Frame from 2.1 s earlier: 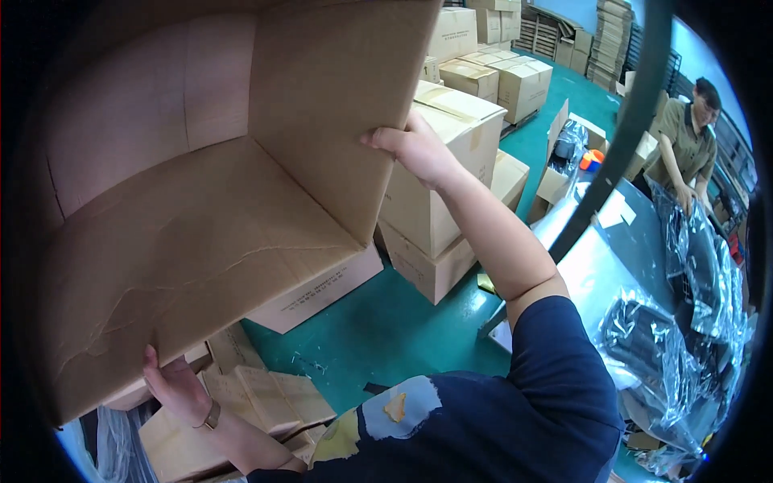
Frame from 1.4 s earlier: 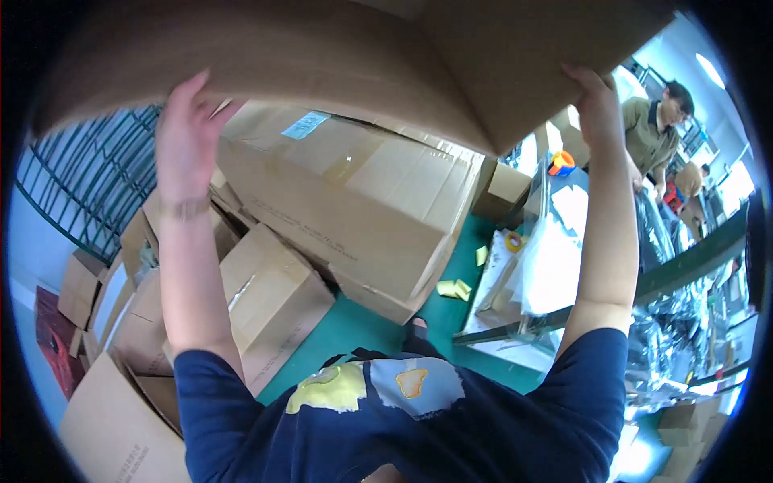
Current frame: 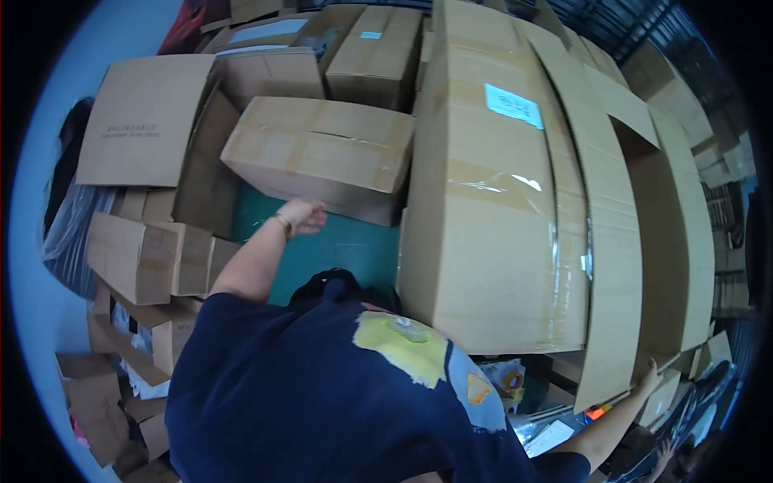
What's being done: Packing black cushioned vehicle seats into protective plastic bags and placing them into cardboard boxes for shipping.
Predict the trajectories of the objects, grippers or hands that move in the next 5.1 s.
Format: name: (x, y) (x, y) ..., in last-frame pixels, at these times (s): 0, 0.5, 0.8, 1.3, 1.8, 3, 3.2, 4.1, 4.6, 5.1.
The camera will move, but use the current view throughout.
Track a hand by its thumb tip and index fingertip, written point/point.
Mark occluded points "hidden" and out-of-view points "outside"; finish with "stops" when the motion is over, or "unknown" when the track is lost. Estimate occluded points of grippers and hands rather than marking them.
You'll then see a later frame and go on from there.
empty open cardboard box: (634, 223) (651, 200) stops
long taped carton of seats: (320, 155) (320, 155) (320, 155) (320, 155) (300, 144) (271, 145) (271, 160) (288, 189) (298, 217) (297, 229)
left hand: (318, 206)/(322, 209) (314, 244)/(313, 243) (288, 227)/(293, 224) (213, 264)/(215, 266) (222, 224)/(224, 221) (225, 134)/(212, 138) (225, 132)/(213, 138) (203, 121)/(199, 129) (197, 115)/(195, 116) unknown
right hand: (652, 358)/(658, 362) (684, 368)/(695, 350) (421, 249)/(442, 211) (381, 212)/(396, 212) (413, 195)/(420, 213) (330, 264)/(321, 283) (325, 281)/(318, 296) (342, 291)/(341, 303) (350, 317)/(345, 321) (323, 353)/(317, 352)

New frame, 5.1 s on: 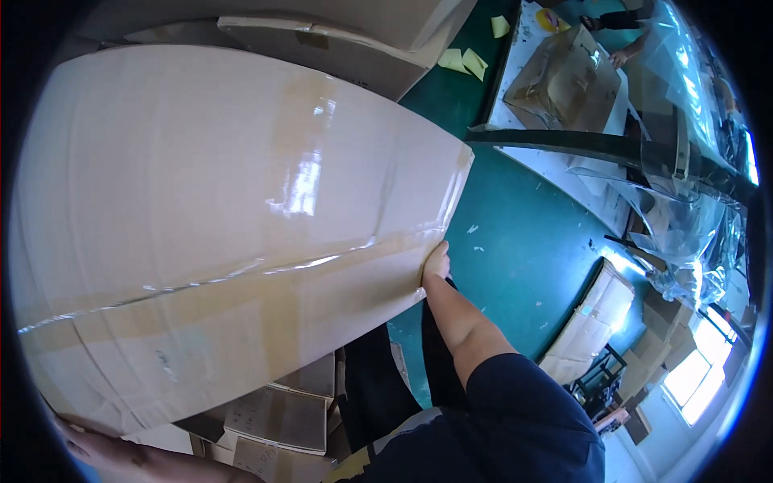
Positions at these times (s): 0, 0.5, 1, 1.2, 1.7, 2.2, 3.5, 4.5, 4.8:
long taped carton of seats: (230, 242) (321, 235) (466, 252) (411, 227) (506, 279) (580, 277) (596, 288) stops
yellow utility knife: hidden hidden hidden hidden hidden hidden (714, 328) (704, 300) (670, 323)
right hand: (445, 241)/(437, 249) (516, 270)/(503, 257) (615, 318)/(634, 286) (598, 335)/(627, 295) (607, 340)/(616, 318) (581, 344)/(578, 335) (684, 342)/(685, 336) (699, 300)/(700, 297) (651, 323)/(648, 318)

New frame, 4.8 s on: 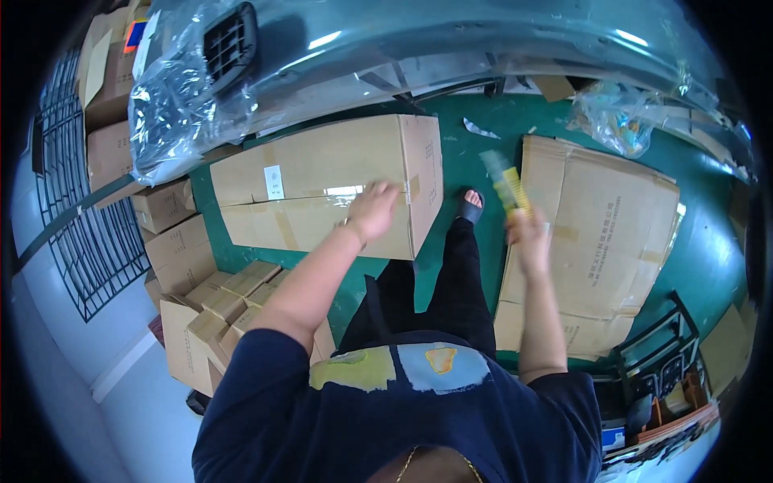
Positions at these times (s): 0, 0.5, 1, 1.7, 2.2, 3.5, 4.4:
long taped carton of seats: (326, 191) (330, 189) (322, 197) (314, 186) (264, 210) (256, 215) (290, 192)
yellow utility knife: (510, 191) (438, 199) (455, 234) (257, 217) (218, 206) (220, 209) (251, 210)
left hand: (386, 207)/(394, 195) (398, 175)/(405, 172) (383, 201)/(394, 188) (262, 240)/(253, 236) (244, 222)/(240, 217) (241, 211)/(250, 212) (227, 222)/(235, 218)
right hand: (519, 210)/(518, 203) (444, 213)/(448, 208) (469, 243)/(467, 240) (292, 207)/(293, 196) (218, 190)/(220, 190) (228, 201)/(227, 193) (288, 204)/(286, 192)

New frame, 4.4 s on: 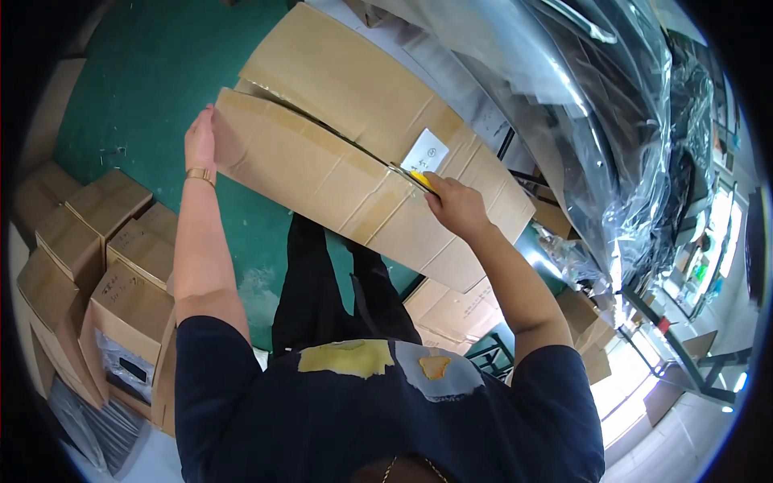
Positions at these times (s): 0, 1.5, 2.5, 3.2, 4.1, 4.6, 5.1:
long taped carton of seats: (368, 151) (369, 168) (382, 162) stops
yellow utility knife: (418, 179) (527, 276) (478, 189) (414, 189) (585, 289) (633, 269) (633, 269)
white paper label: (425, 153) (425, 153) (451, 119) (485, 83) (440, 260) (568, 286) (573, 277)
left hand: (207, 107)/(215, 107) (150, 146)/(156, 140) (435, 131)/(420, 103) (468, 88)/(461, 75) (434, 228)/(425, 227) (556, 267)/(558, 253) (555, 280)/(548, 273)
right hand: (433, 197)/(432, 178) (531, 280)/(528, 276) (474, 186)/(468, 186) (407, 187)/(399, 189) (570, 285)/(578, 282) (605, 275)/(611, 272) (565, 268)/(566, 267)

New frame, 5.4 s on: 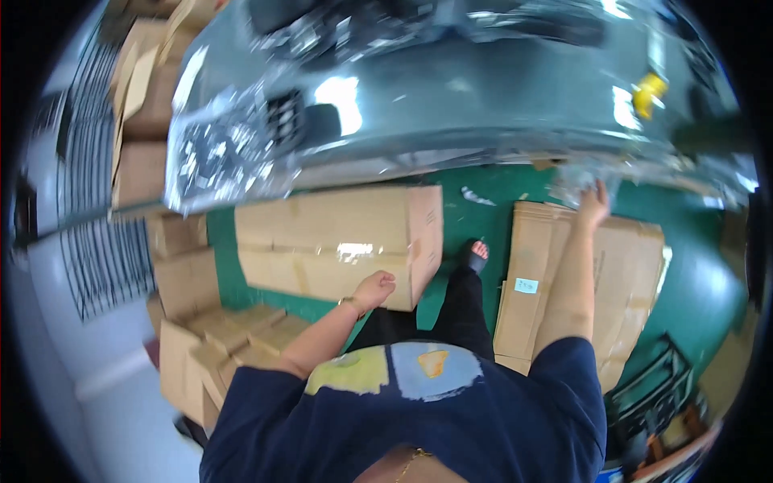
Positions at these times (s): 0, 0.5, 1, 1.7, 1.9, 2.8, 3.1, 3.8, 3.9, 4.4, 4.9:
long taped carton of seats: (338, 245) (341, 247) (319, 249) (328, 258) (318, 263) (280, 265) (259, 271) (258, 269) (263, 266) (264, 261) (280, 262)
left hand: (395, 285)/(395, 280) (360, 261)/(357, 248) (341, 267)/(340, 274) (306, 312)/(290, 303) (307, 316)/(299, 314) (297, 330)/(294, 319) (263, 328)/(262, 322) (257, 325)/(263, 319) (268, 331)/(276, 327) (284, 298)/(276, 319) (297, 323)/(292, 328)
right hand: (593, 191)/(599, 181) (432, 255)/(430, 250) (360, 242)/(355, 224) (335, 185)/(330, 177) (331, 185)/(328, 174) (299, 205)/(299, 199) (251, 217)/(255, 207) (246, 218)/(257, 212) (242, 205)/(255, 202) (242, 193)/(257, 188) (276, 200)/(284, 199)

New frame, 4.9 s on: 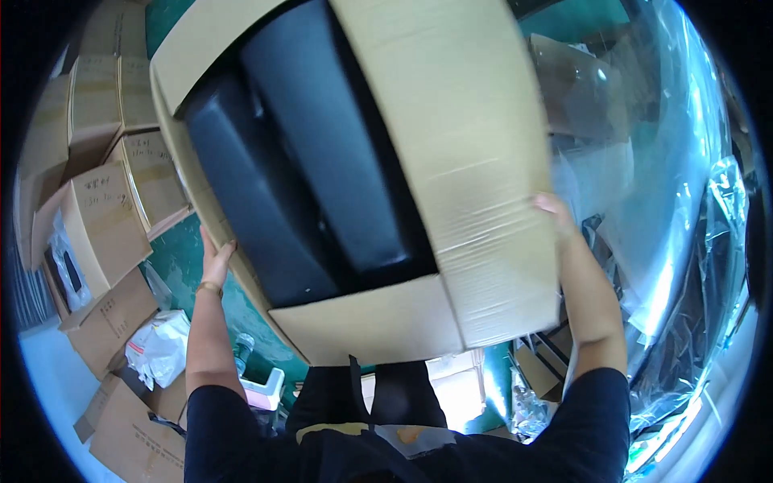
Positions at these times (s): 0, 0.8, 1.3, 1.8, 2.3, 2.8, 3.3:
long taped carton of seats: (350, 175) (348, 167) (364, 216) (355, 172) (358, 167) (355, 158) (351, 132)
black cushioned seat: (332, 139) (332, 139) (332, 139) (332, 139) (400, 101) (409, 109) (393, 297)
left hand: (232, 243)/(204, 223) (265, 216)/(224, 203) (271, 204)/(226, 197) (308, 279)/(264, 261) (314, 278)/(273, 258) (314, 279)/(286, 255) (305, 339)/(375, 347)
right hand: (526, 201)/(515, 197) (468, 203)/(469, 193) (455, 403)/(461, 395) (411, 327)/(411, 318) (473, 202)/(456, 191) (430, 312)/(446, 256) outside

